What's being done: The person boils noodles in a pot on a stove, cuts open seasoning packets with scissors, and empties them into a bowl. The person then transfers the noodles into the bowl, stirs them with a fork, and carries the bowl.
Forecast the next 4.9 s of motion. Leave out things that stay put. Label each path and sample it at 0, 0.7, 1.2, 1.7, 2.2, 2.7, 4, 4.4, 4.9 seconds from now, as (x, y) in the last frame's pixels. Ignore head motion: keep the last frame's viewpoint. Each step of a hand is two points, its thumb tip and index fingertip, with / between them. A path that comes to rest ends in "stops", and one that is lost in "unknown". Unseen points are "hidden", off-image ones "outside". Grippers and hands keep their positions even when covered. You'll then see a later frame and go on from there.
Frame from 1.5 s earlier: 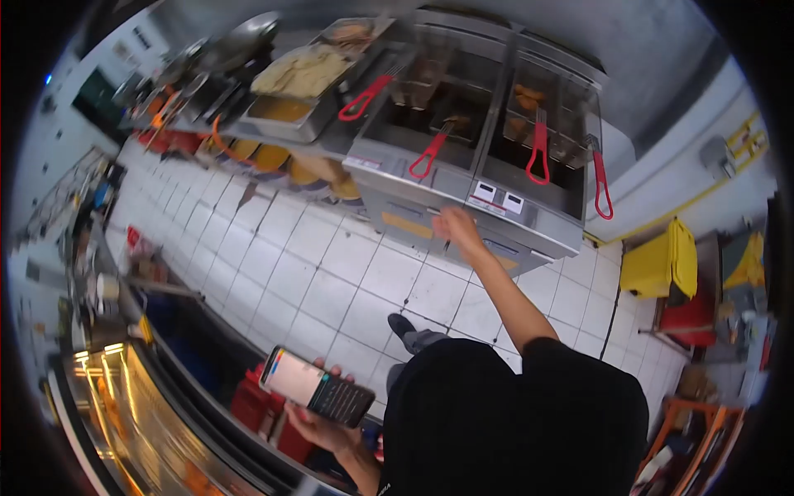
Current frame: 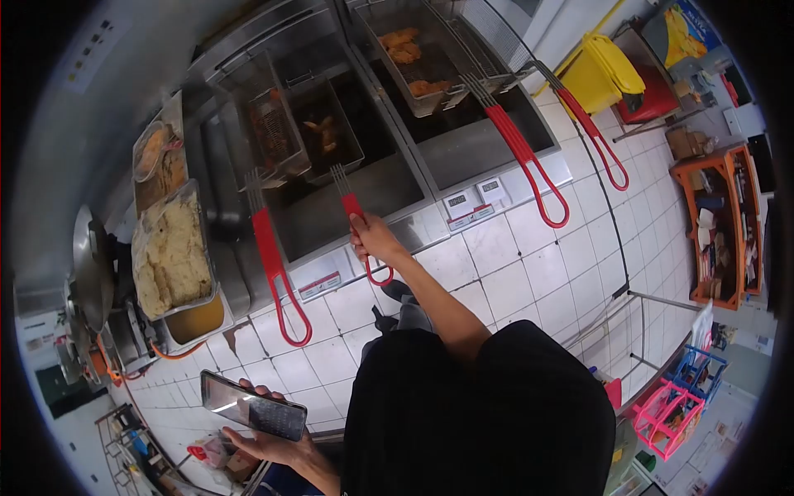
black smartphone: (253, 405) (253, 386) (258, 391) (253, 397) (239, 408) (212, 482) outside (175, 495) (143, 473)
wire fryer basket with red handle: (328, 139) (341, 128) (344, 127) (340, 127) (335, 136) hidden hidden hidden hidden
left hand: (224, 427)/(236, 382) (223, 406)/(236, 359) (224, 415)/(242, 365) (224, 418)/(231, 374) (215, 430)/(224, 388) (205, 493)/(199, 466) outside outside/(171, 492) (145, 480)/(141, 470)
right hand: (353, 216)/(355, 230) (354, 213)/(359, 226) (354, 213)/(359, 226) (355, 211)/(361, 222) (373, 213)/(381, 217) (239, 460)/(243, 459) outside (177, 494)/(178, 489) (137, 463)/(143, 463)

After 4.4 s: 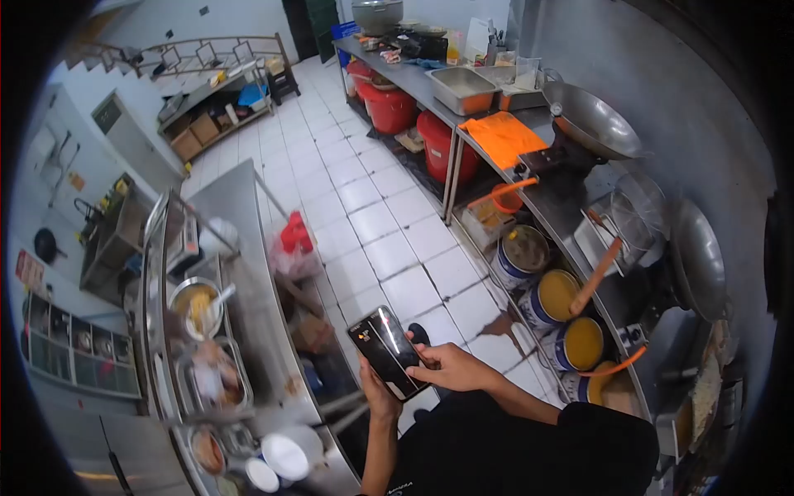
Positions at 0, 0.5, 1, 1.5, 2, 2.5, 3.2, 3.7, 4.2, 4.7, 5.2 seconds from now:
black smartphone: (391, 353) (338, 157) (318, 78) (306, 71) (299, 66) hidden hidden hidden hidden hidden hidden
metal fork: hidden hidden hidden hidden hidden (372, 37) (405, 18) stops
left hand: (354, 357)/(385, 329) (312, 155)/(337, 150) (311, 74)/(325, 73) (331, 115)/(327, 116) (312, 62)/(316, 72) (320, 54)/(320, 59) (349, 47)/(347, 52) (390, 22)/(392, 26) stops
right hand: (411, 371)/(428, 375) (365, 149)/(370, 175) (409, 182)/(410, 186) (359, 63)/(361, 67) (362, 38)/(366, 40) (372, 38)/(373, 39) (404, 18)/(407, 19) stops

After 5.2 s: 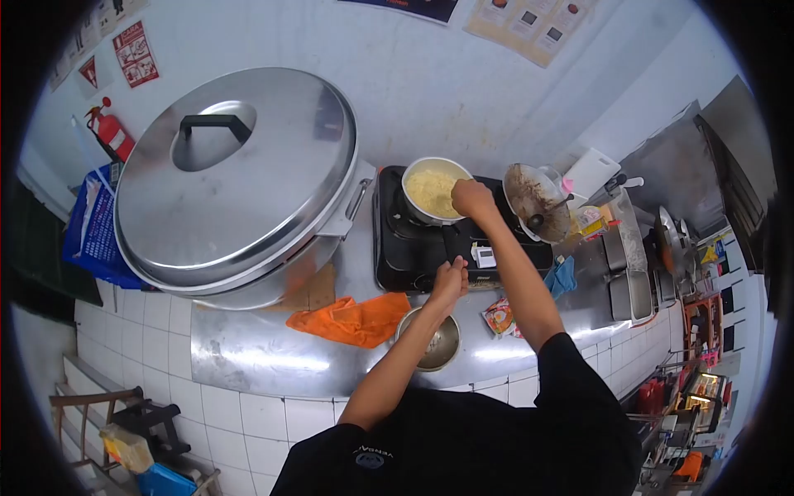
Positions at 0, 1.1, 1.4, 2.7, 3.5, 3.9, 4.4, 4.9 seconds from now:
metal fork: (448, 198) (444, 185) (445, 201) (448, 201) (443, 198) (438, 187) (454, 183) (485, 215)
right hand: (462, 197)/(459, 195) (458, 192)/(454, 189) (462, 201)/(456, 199) (462, 198)/(459, 197) (454, 196)/(450, 197) (451, 191)/(450, 193) (469, 185)/(467, 183) (498, 219)/(497, 215)

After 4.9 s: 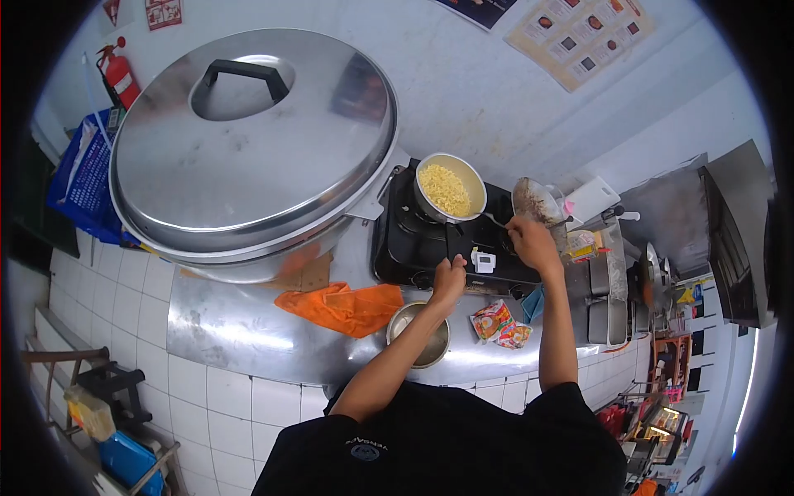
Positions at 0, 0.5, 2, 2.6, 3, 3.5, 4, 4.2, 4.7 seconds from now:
metal fork: (499, 223) (460, 192) (459, 196) (458, 185) (451, 202) (458, 187) (464, 194) (458, 208) (454, 194)
right hand: (511, 229)/(510, 225) (472, 198)/(471, 196) (469, 197)/(469, 196) (470, 190)/(467, 191) (465, 201)/(459, 199) (468, 192)/(467, 190) (474, 200)/(472, 200) (472, 204)/(469, 203) (464, 193)/(462, 192)

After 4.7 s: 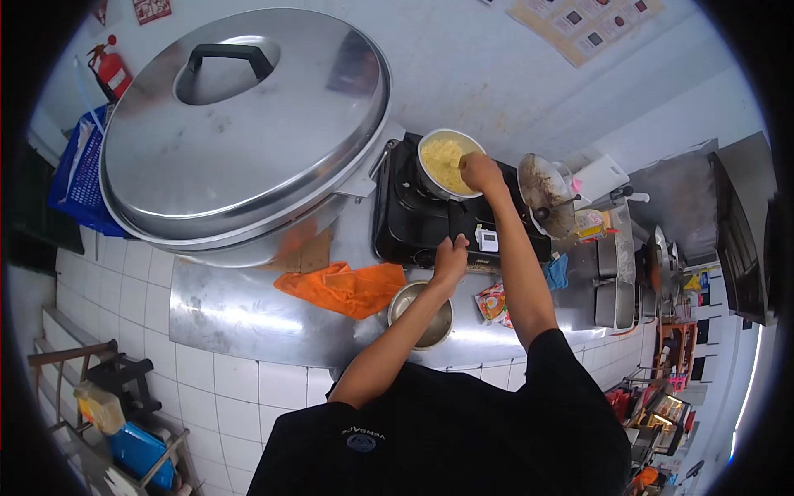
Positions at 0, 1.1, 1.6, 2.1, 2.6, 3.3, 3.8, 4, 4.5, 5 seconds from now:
metal fork: (457, 170) hidden (462, 162) (463, 172) (477, 187) (499, 212) (508, 237) (481, 318) (485, 323) (481, 315)
left hand: (463, 235)/(465, 245) (460, 237)/(463, 246) (463, 235)/(465, 244) (460, 231)/(461, 240) (463, 233)/(466, 243) (466, 233)/(469, 242) (464, 235)/(466, 240) (457, 240)/(458, 234) (464, 274)/(457, 263) (439, 277)/(431, 277)
right hand: (467, 168)/(464, 167) (470, 169)/(471, 168) (472, 166)/(471, 166) (468, 165)/(468, 167) (480, 180)/(477, 177) (516, 237)/(514, 226) (528, 259)/(518, 261) (492, 328)/(489, 328) (494, 356)/(498, 347) (450, 449)/(447, 452)

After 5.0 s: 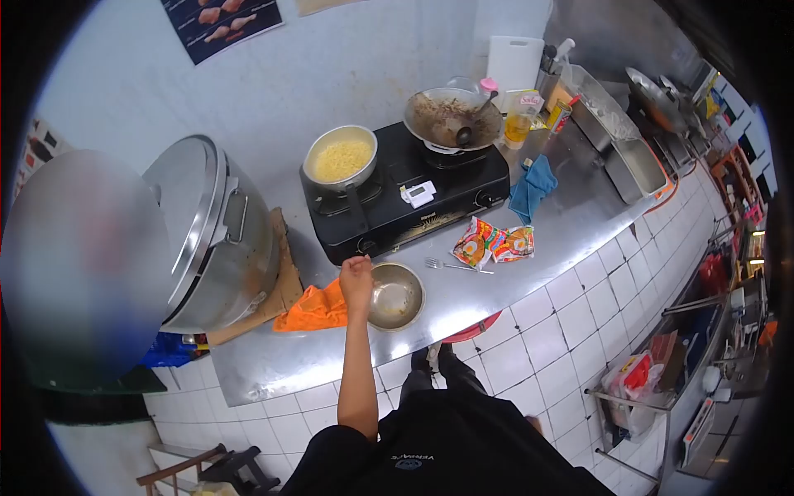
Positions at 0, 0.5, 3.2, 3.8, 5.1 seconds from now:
left hand: (367, 257)/(365, 260) (374, 245)/(361, 252) outside (665, 488)/(664, 485) (708, 427)/(707, 426)
right hand: (520, 416)/(520, 420) (513, 410)/(511, 414) outside outside (705, 436)/(702, 437)

